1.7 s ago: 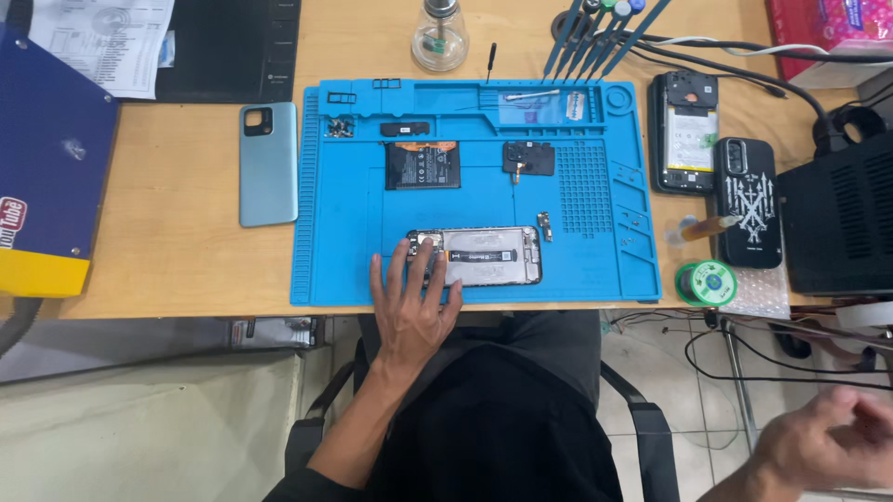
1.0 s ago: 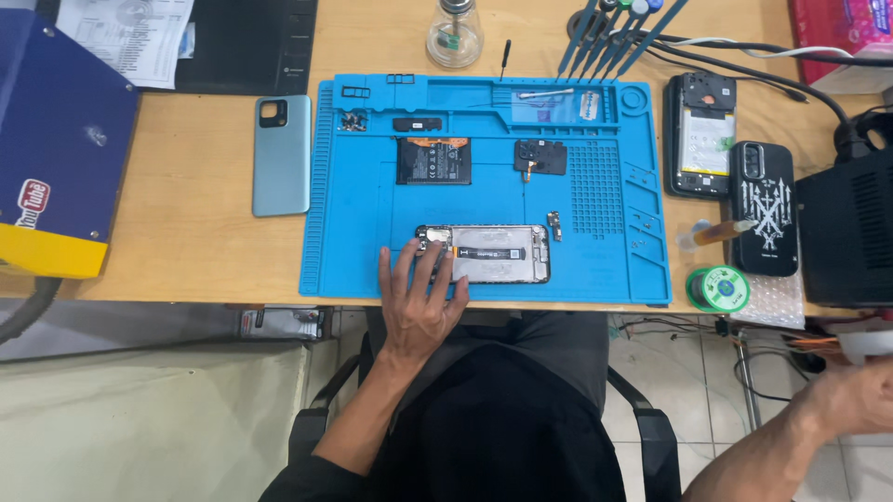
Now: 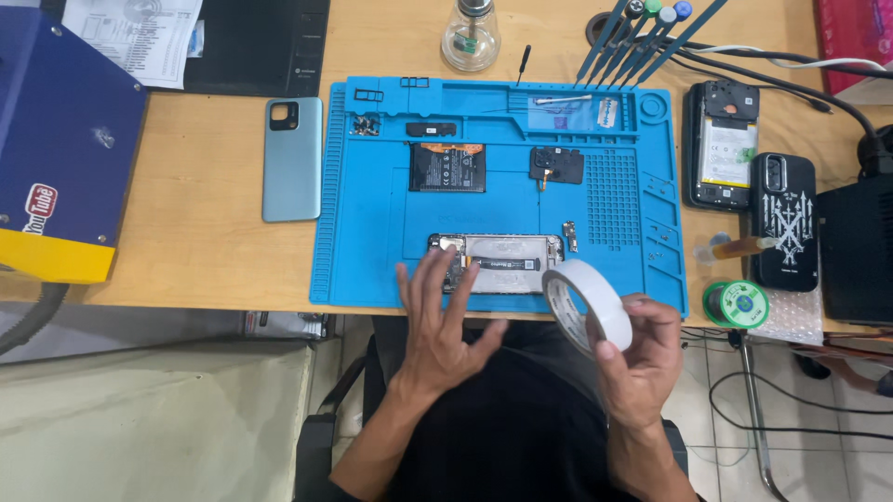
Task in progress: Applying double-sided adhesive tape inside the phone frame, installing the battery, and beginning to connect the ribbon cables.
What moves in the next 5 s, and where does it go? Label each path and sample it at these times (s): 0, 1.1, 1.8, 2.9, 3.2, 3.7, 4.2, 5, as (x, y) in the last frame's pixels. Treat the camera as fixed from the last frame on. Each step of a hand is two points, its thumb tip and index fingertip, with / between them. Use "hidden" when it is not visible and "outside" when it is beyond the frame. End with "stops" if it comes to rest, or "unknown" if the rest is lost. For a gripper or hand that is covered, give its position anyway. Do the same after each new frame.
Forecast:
white double-sided tape roll: (586, 308) (492, 331) (502, 347) (505, 402) (493, 413) (537, 401) (502, 395) (489, 409)
left hand: (506, 323)/(475, 266) (504, 364)/(457, 263) (527, 380)/(525, 319) (516, 380)/(528, 375) (515, 382)/(507, 367) (519, 419)/(513, 379) (524, 419)/(495, 354) (500, 396)/(502, 344)
right hand: (604, 345)/(631, 311) (524, 375)/(534, 335) (542, 361)/(540, 357) (527, 347)/(550, 344) (520, 341)/(534, 338) (524, 333)/(539, 328) (510, 351)/(526, 356) (493, 327)/(506, 327)

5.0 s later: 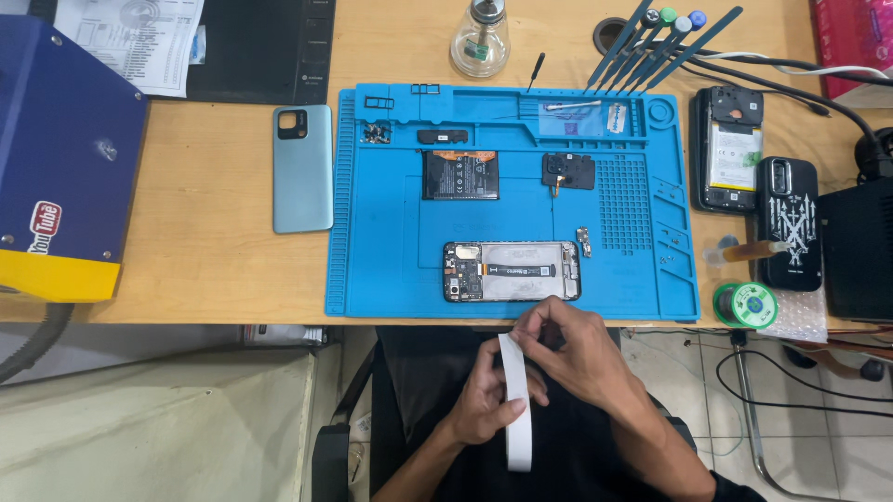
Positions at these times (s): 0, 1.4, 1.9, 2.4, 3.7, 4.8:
white double-sided tape roll: (516, 418) (525, 425) (535, 428) stops
double-edged razor blade: (617, 119) hidden (561, 387) (554, 388) stops
left hand: (524, 404)/(521, 350) (539, 415)/(531, 348) (541, 405)/(537, 352) (544, 412)/(538, 352) (542, 413)/(540, 352) (544, 411)/(541, 345)
right hand: (515, 335)/(529, 335) (634, 174)/(636, 172) (564, 392)/(572, 387) (554, 393)/(557, 385) (554, 389)/(555, 387) (553, 382)/(555, 387)

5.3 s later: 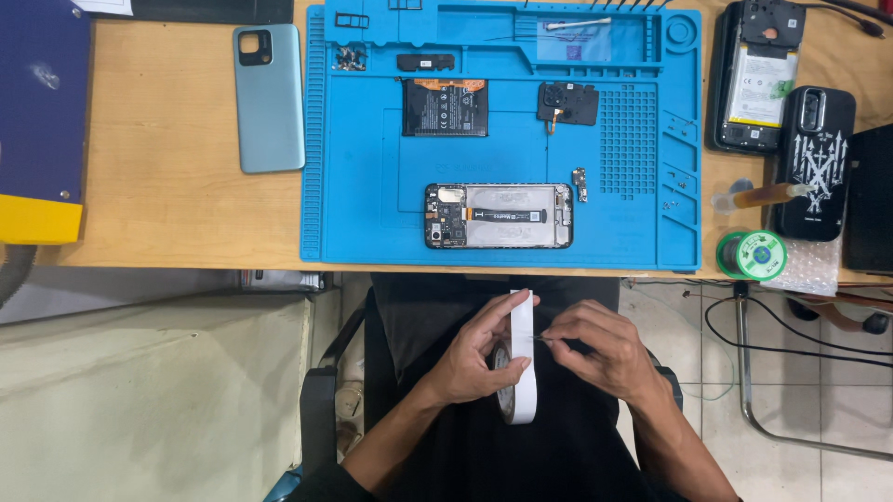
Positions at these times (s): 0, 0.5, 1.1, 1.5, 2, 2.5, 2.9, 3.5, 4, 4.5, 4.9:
double-edged razor blade: (539, 337) (524, 343) hidden hidden hidden hidden hidden hidden hidden (518, 333) (518, 332)
right hand: (543, 334)/(543, 338) (530, 339)/(534, 347) (531, 339)/(540, 344) (535, 343)/(549, 345) (524, 338)/(540, 339) (530, 337)/(540, 337) (528, 335)/(540, 340) (525, 336)/(538, 342) (526, 338)/(538, 340) (533, 334)/(543, 340) (531, 332)/(540, 339)

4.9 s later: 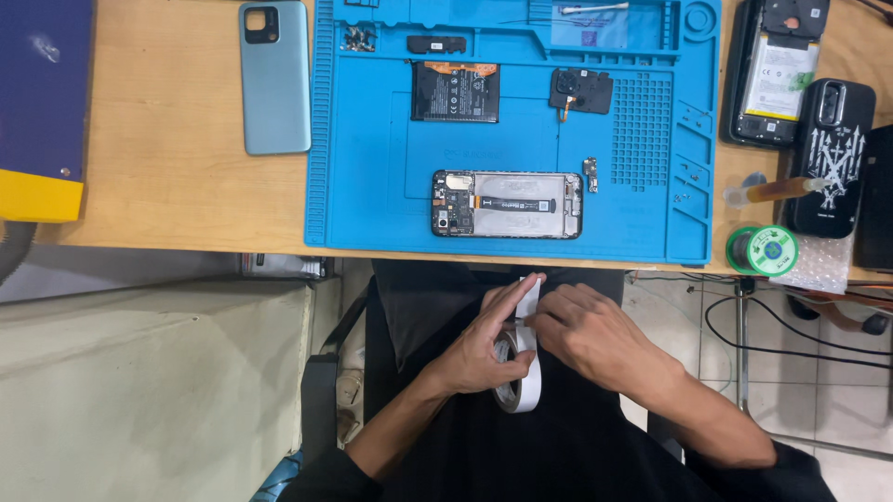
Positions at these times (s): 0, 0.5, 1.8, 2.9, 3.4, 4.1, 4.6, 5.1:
white double-sided tape roll: (516, 370) (514, 368) (508, 365) (642, 284) (638, 285) (633, 286) (567, 313) (541, 363)
double-edged razor blade: (523, 322) (532, 321) (532, 365) (685, 311) (682, 310) (678, 312) (607, 299) (586, 285)
cut strip of white tape: hidden hidden (499, 293) (519, 227) stops
left hand: (533, 358)/(537, 275) (528, 358)/(533, 274) (529, 361)/(489, 275) (534, 224)/(525, 221) (531, 223)/(529, 220) (532, 226)/(531, 207) (585, 373)/(565, 289) (549, 376)/(557, 319)
right hand: (537, 323)/(545, 330) (543, 322)/(551, 330) (520, 389)/(513, 376) (673, 323)/(672, 302) (670, 323)/(668, 304) (665, 325)/(659, 307) (607, 338)/(594, 307) (559, 310)/(566, 306)

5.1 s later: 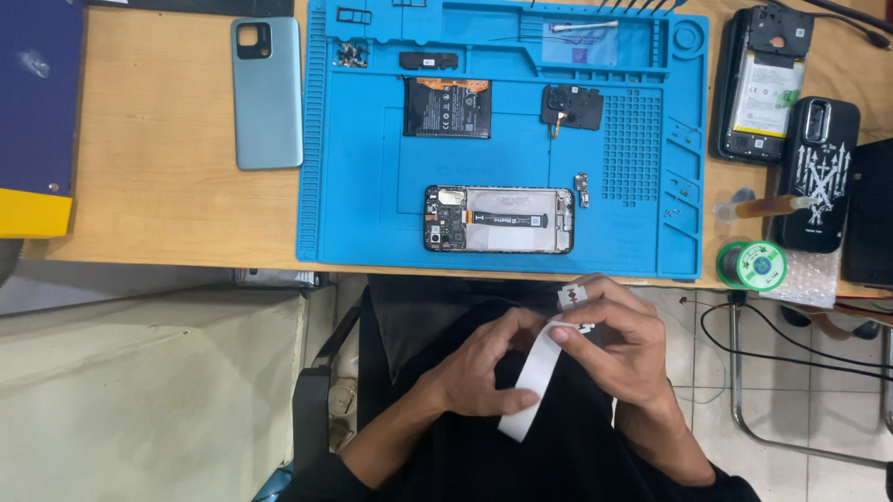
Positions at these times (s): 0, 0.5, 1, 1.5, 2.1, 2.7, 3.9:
white double-sided tape roll: (530, 381) (515, 387) (509, 373) stops
double-edged razor blade: (575, 303) (550, 291) (537, 334) (536, 332) (532, 333) (536, 330) (519, 333)
left hand: (538, 394)/(546, 336) (527, 380)/(536, 340) (522, 372)/(526, 305) (525, 370)/(527, 298) (528, 372)/(530, 298) (522, 372)/(522, 293) (527, 375)/(531, 296)
right hand: (548, 327)/(555, 323) (531, 314)/(535, 304) (538, 337)/(539, 332) (539, 331)/(539, 331) (541, 330)/(537, 332) (542, 324)/(539, 328) (528, 331)/(526, 337)

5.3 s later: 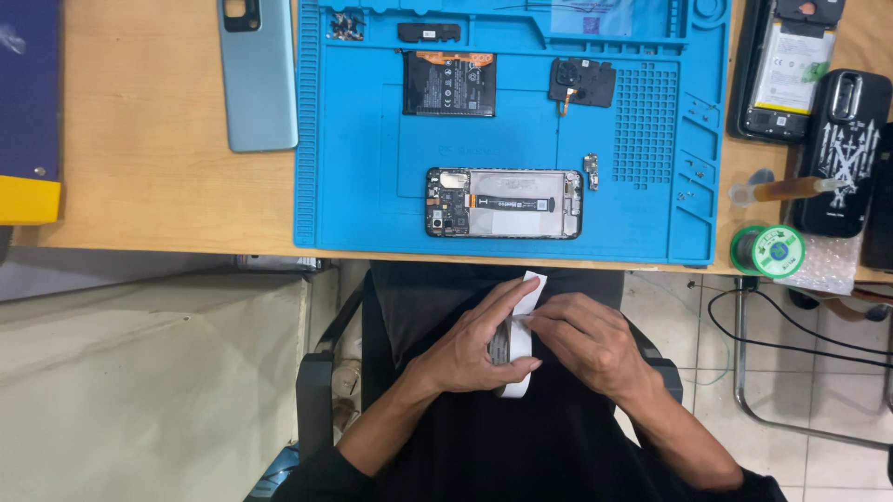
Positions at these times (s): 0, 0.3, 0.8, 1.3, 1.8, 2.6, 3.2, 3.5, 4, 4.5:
white double-sided tape roll: (511, 354) (510, 360) (508, 360) (513, 360) (511, 355) (507, 353) (543, 332) (562, 329) (565, 323) (547, 319)
double-edged razor blade: (523, 318) (539, 316) (541, 321) (534, 325) (525, 320) (533, 374) (565, 359) (587, 355) (592, 351) (569, 354)
cut strip of white tape: hidden hidden hidden hidden hidden (469, 281) (522, 186) (530, 184) (529, 186) (521, 185)
left hand: (533, 366)/(538, 281) (531, 373)/(534, 283) (530, 372)/(532, 277) (537, 373)/(541, 280) (534, 368)/(540, 279) (531, 364)/(459, 270) (526, 197)/(526, 186) (535, 186)/(529, 180) (526, 180)/(519, 178) (547, 370)/(542, 246)
right hand: (530, 322)/(527, 326) (542, 317)/(540, 319) (547, 322)/(548, 328) (535, 328)/(537, 330) (533, 320)/(536, 327) (514, 400)/(519, 378) (542, 374)/(546, 364) (565, 370)/(566, 356) (570, 367)/(569, 351) (539, 372)/(553, 353)

